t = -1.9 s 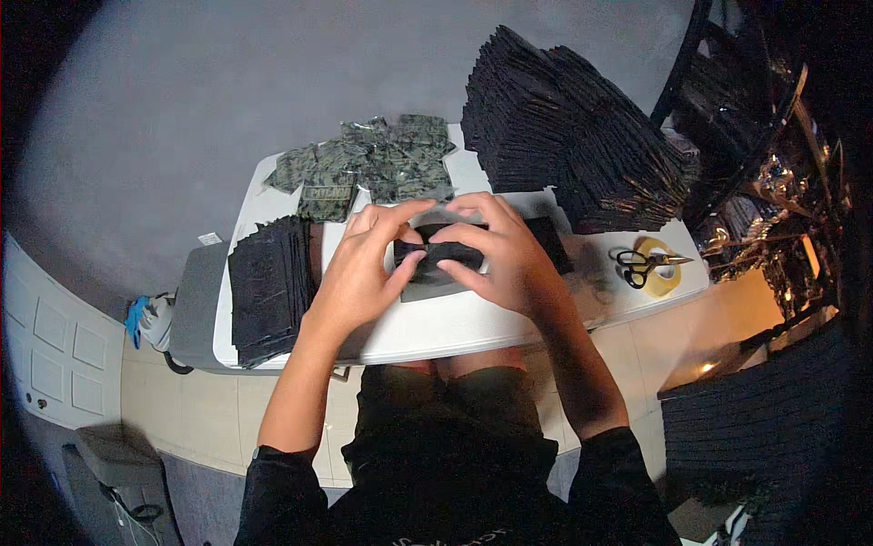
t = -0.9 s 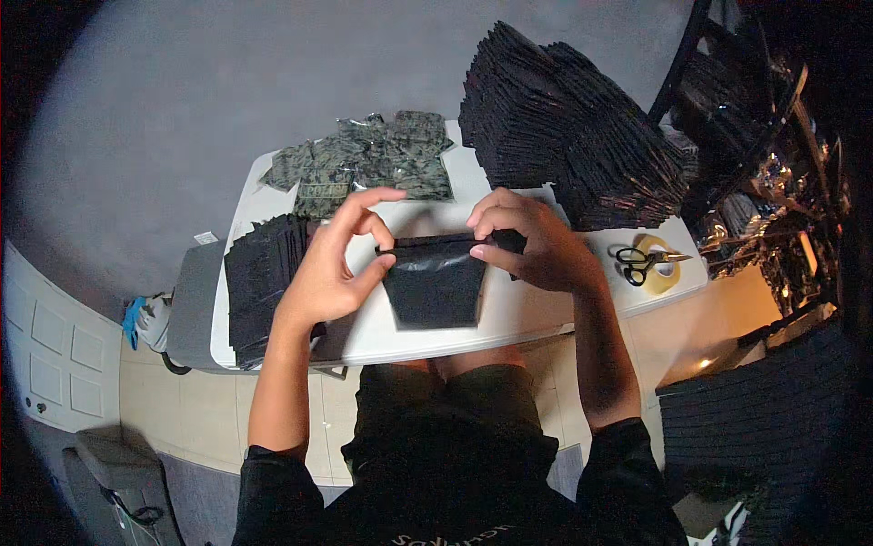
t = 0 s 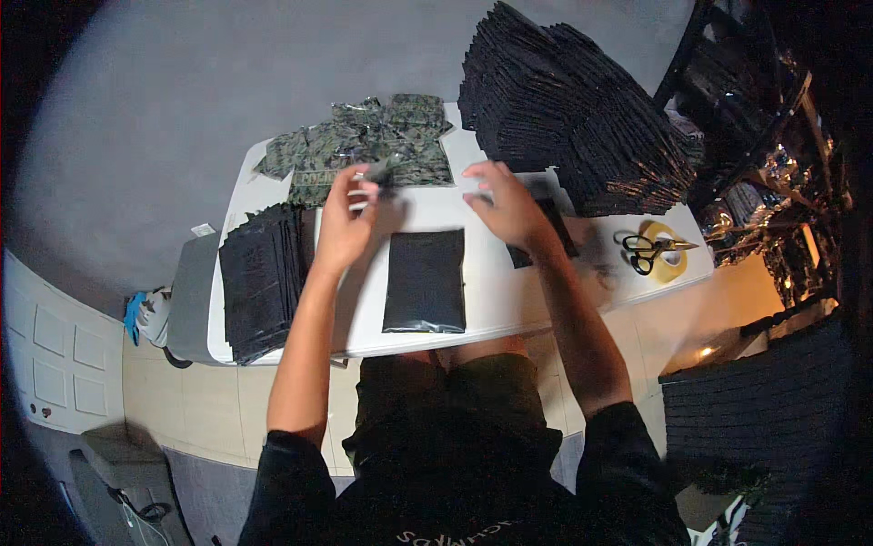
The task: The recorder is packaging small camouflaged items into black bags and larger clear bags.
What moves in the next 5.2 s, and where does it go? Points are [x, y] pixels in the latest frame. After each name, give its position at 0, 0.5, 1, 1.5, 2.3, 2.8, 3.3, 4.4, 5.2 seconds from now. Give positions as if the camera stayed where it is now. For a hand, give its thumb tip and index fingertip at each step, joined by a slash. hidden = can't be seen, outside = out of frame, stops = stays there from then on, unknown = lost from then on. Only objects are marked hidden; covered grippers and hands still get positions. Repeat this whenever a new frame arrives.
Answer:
black plastic mailer bag: [426, 281] [428, 278] [429, 281] [428, 283] [424, 285] [425, 224] [435, 292] stops
left hand: [374, 204]/[371, 168] [452, 310]/[431, 245] [455, 314]/[435, 252] [448, 308]/[427, 247] [390, 242]/[356, 208] [382, 240]/[354, 183] [436, 283]/[419, 226] [449, 297]/[422, 238] [406, 348]/[427, 309]
right hand: [466, 201]/[467, 178] [427, 302]/[439, 249] [428, 308]/[439, 257] [430, 304]/[446, 253] [446, 244]/[466, 209] [464, 238]/[470, 194] [432, 280]/[432, 245] [440, 334]/[428, 295] [461, 345]/[446, 320]

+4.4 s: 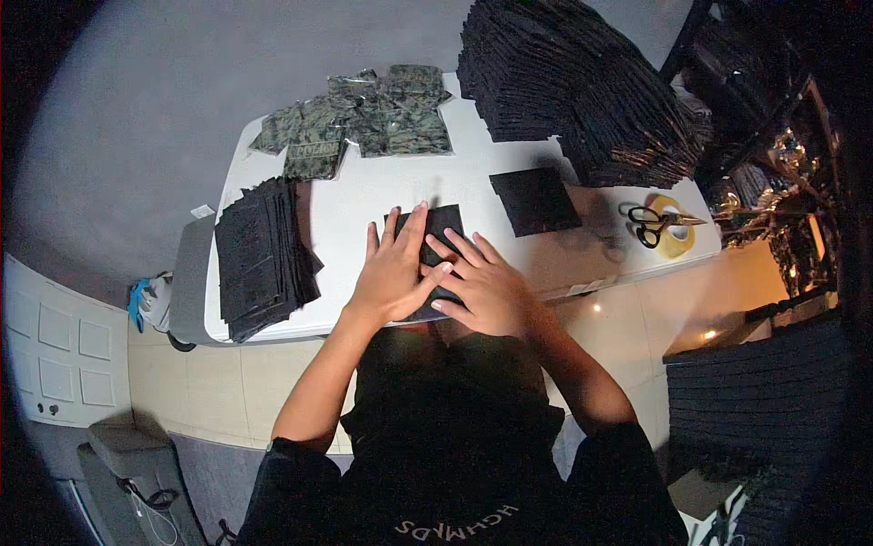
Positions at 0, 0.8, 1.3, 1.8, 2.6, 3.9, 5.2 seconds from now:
black plastic mailer bag: [426, 262] [431, 259] [425, 247] [426, 242] stops
left hand: [448, 266]/[419, 206] [404, 320]/[424, 279] [396, 268]/[395, 220] [395, 245]/[401, 208] [440, 288]/[434, 242] [381, 253]/[404, 239] [396, 235]/[406, 241]
right hand: [438, 305]/[426, 264] [461, 317]/[444, 291] [456, 259]/[458, 256] [445, 241]/[455, 241] [453, 242]/[469, 242] [426, 293]/[421, 254] [428, 293]/[445, 245]

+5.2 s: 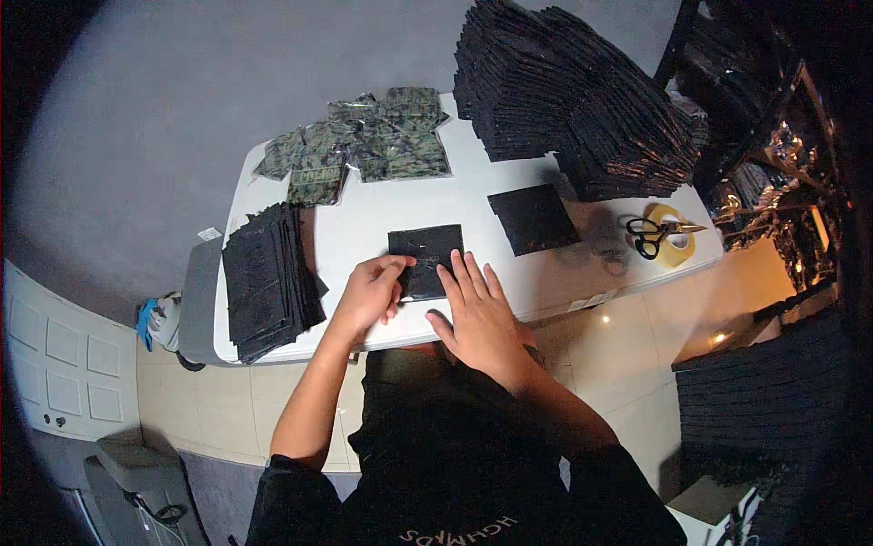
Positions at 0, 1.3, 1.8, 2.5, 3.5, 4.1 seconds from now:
black plastic mailer bag: [426, 261] [426, 257] [429, 245] [423, 278] [441, 266] [527, 218]
left hand: [399, 258]/[409, 264] [403, 259]/[405, 223] [406, 246]/[404, 232] [441, 291]/[415, 245] [412, 227]/[409, 226] [495, 195]/[477, 181]
right hand: [432, 314]/[447, 267] [440, 267]/[446, 231] [445, 243]/[441, 219] [421, 289]/[427, 246] [459, 257]/[470, 212] [547, 212]/[550, 189]

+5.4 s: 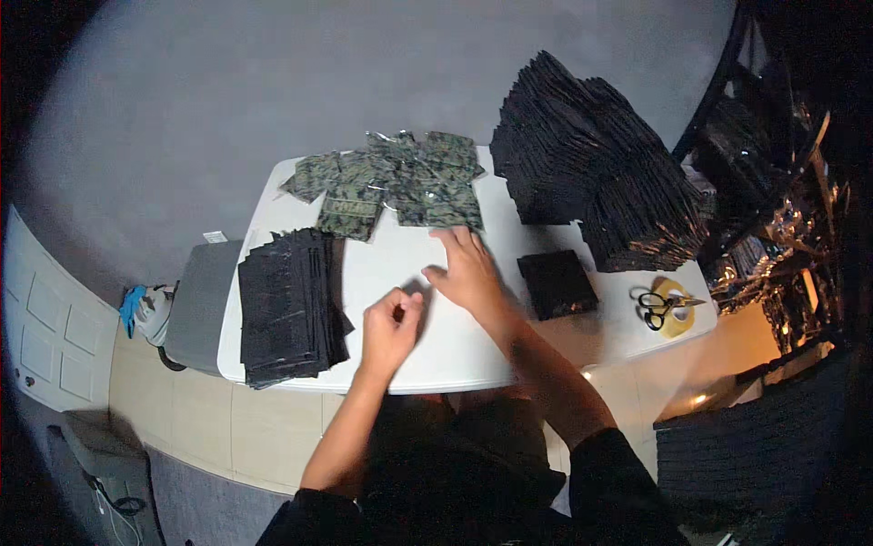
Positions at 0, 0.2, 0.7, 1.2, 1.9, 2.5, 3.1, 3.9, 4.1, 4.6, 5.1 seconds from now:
camouflage packet with lettering: hidden hidden hidden hidden hidden [418, 215] [447, 186] [437, 318] [438, 275] [449, 335] [445, 331]
camouflage item in clear wrap: [447, 206] [439, 207] [435, 239] [444, 244] stops
camouflage item in clear wrap: [452, 152] [452, 152] [452, 152] [452, 155] [455, 138] [458, 199] stops
bunch of wrapped camouflage items: [394, 153] [394, 153] [394, 153] [390, 159] [383, 140] [375, 181] stops
left hand: [419, 294]/[410, 313] [430, 305]/[423, 315] [420, 266]/[417, 269] [392, 183]/[385, 157] [368, 168]/[363, 141] [461, 318]/[455, 287] [402, 290]/[389, 270] [408, 320]/[398, 300] [399, 292]/[398, 268] [408, 348]/[415, 326] [449, 353]/[442, 306]
right hand: [430, 269]/[434, 235] [428, 234]/[433, 202] [414, 217]/[425, 188] [441, 189]/[437, 156] [467, 170]/[465, 140] [441, 210]/[446, 195] [484, 193]/[483, 193] [451, 317]/[467, 276] [466, 299]/[468, 257] [462, 363]/[465, 342] [458, 342]/[460, 307]

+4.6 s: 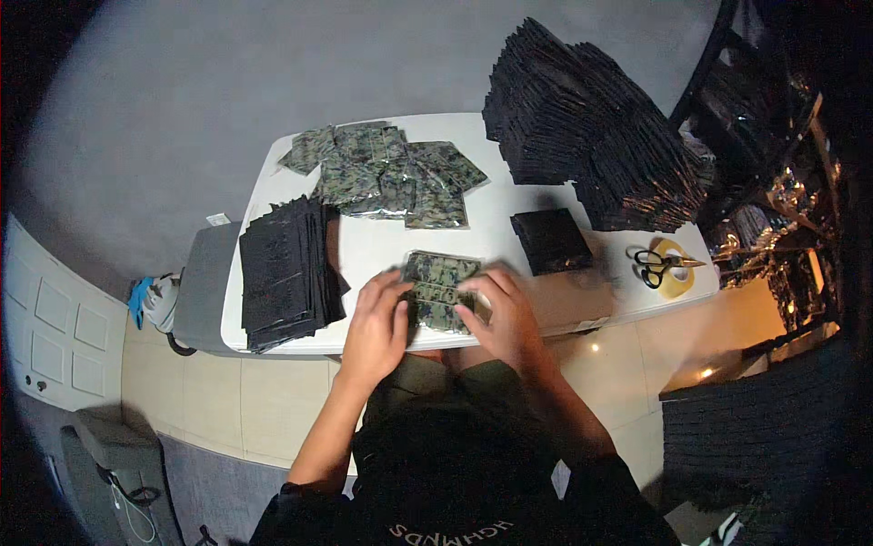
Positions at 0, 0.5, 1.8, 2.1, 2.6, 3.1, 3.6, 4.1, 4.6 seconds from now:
camouflage packet with lettering: [441, 289] [439, 286] [409, 286] [407, 281] [409, 288] [399, 292] [368, 281] stops
left hand: [402, 305]/[408, 283] [443, 311]/[435, 265] [437, 306]/[419, 268] [439, 312]/[414, 268] [434, 310]/[405, 269] [348, 335]/[341, 320] [303, 316]/[297, 310] [303, 314]/[298, 308] [294, 308]/[294, 305]
right hand: [455, 318]/[458, 297] [453, 300]/[453, 264] [430, 301]/[434, 263] [421, 309]/[426, 267] [423, 314]/[428, 269] [409, 331]/[402, 296] [390, 315]/[386, 284] [384, 325]/[379, 293] [348, 338]/[338, 306]

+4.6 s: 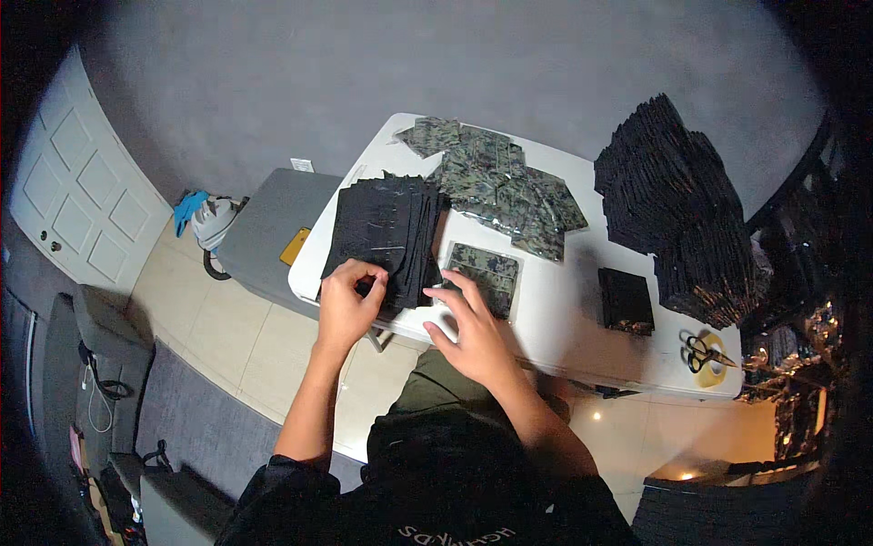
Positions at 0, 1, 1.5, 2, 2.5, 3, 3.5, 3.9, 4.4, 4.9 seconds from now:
black plastic mailer bag: [371, 238] [369, 236] [373, 270] [351, 270] [379, 270] [508, 304] [562, 292] [559, 295] stops
left hand: [380, 278]/[380, 276] [390, 288]/[387, 281] [319, 262]/[338, 258] [300, 263]/[321, 250] [292, 267]/[313, 248] [414, 274]/[452, 279] [531, 295]/[518, 289] [534, 299]/[525, 286] [532, 302]/[527, 285] [526, 301]/[529, 285]
right hand: [428, 325]/[430, 292] [405, 310]/[409, 284] [417, 290]/[420, 271] [400, 267]/[404, 250] [437, 265]/[418, 250] [533, 304]/[530, 282] [529, 270]/[552, 263] [522, 284]/[535, 294] stops

